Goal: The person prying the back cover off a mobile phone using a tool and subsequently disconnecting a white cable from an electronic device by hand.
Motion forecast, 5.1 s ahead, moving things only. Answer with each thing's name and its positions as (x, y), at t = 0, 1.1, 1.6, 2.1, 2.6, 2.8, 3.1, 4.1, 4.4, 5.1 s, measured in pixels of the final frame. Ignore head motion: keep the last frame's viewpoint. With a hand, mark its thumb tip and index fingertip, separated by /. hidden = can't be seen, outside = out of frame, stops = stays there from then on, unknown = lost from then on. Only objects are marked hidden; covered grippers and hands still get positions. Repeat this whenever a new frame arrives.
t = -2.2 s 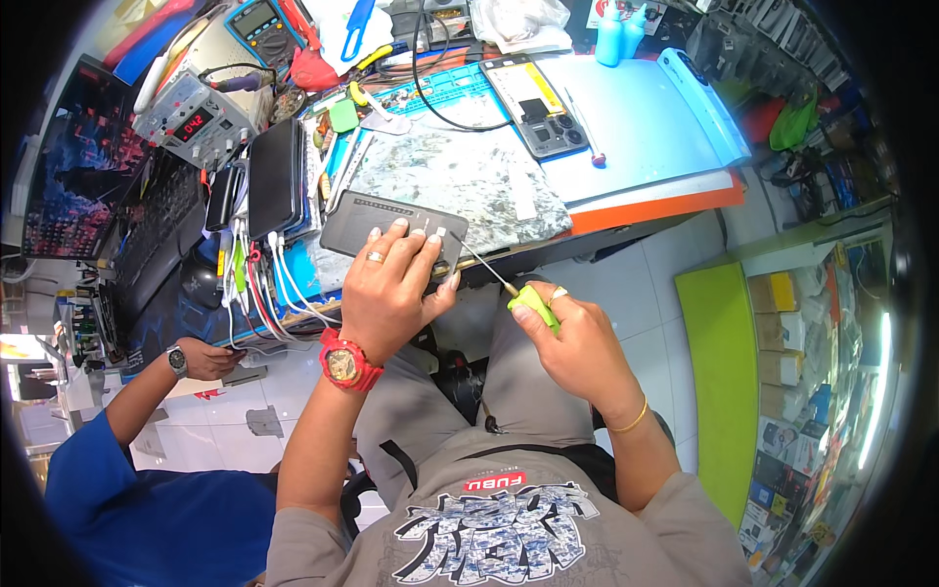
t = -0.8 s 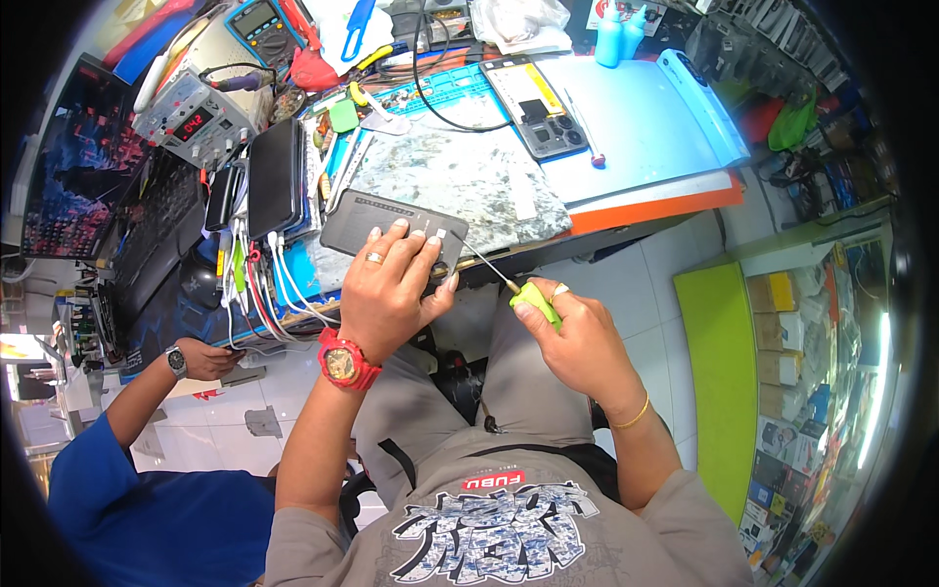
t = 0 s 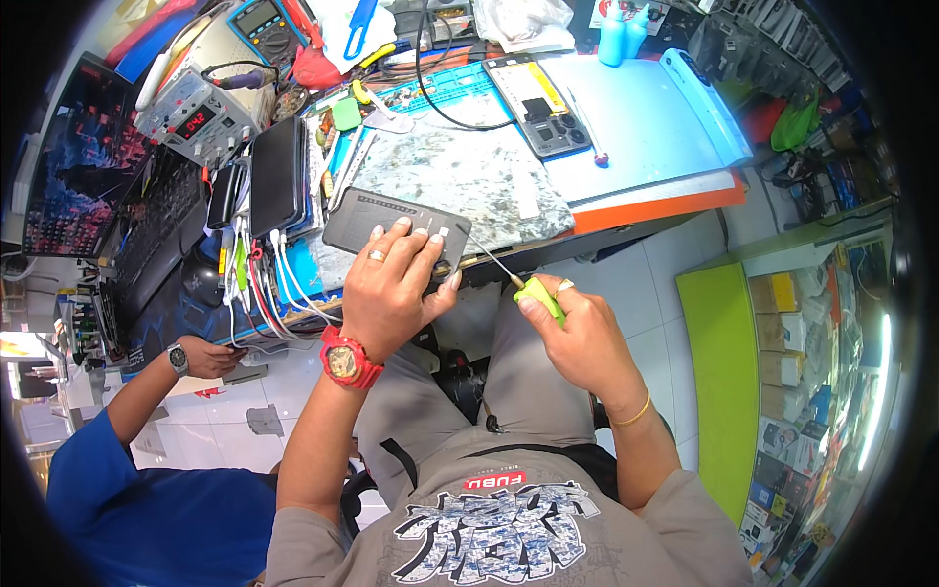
gray phone back cover: (398, 227) hidden (393, 227) (392, 227) (448, 258) (471, 224) (446, 207) (444, 190) stops
green-handled tool with thin metal shaft: (528, 292) (528, 288) (527, 284) (545, 275) (573, 310) (593, 311) (555, 324) (503, 333) stops
right hand: (526, 299)/(538, 287) (524, 297)/(538, 284) (523, 293)/(536, 281) (539, 286)/(549, 271) (570, 326)/(575, 299) (586, 327)/(588, 306) (552, 340)/(555, 317) (503, 338)/(500, 335) (506, 337)/(501, 335) (509, 333)/(501, 337)

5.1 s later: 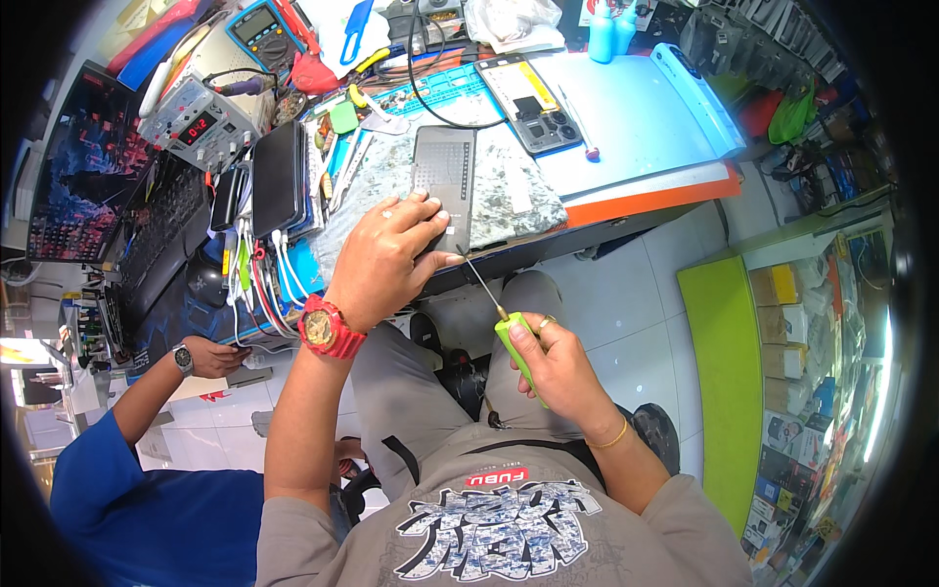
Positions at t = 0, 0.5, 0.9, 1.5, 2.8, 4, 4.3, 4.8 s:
green-handled tool with thin metal shaft: (511, 324) (511, 324) (511, 323) (511, 320) (522, 304) (518, 314) stops
right hand: (510, 326)/(503, 331) (512, 326)/(504, 329) (511, 326)/(506, 328) (511, 323)/(506, 324) (523, 306)/(514, 304) unknown

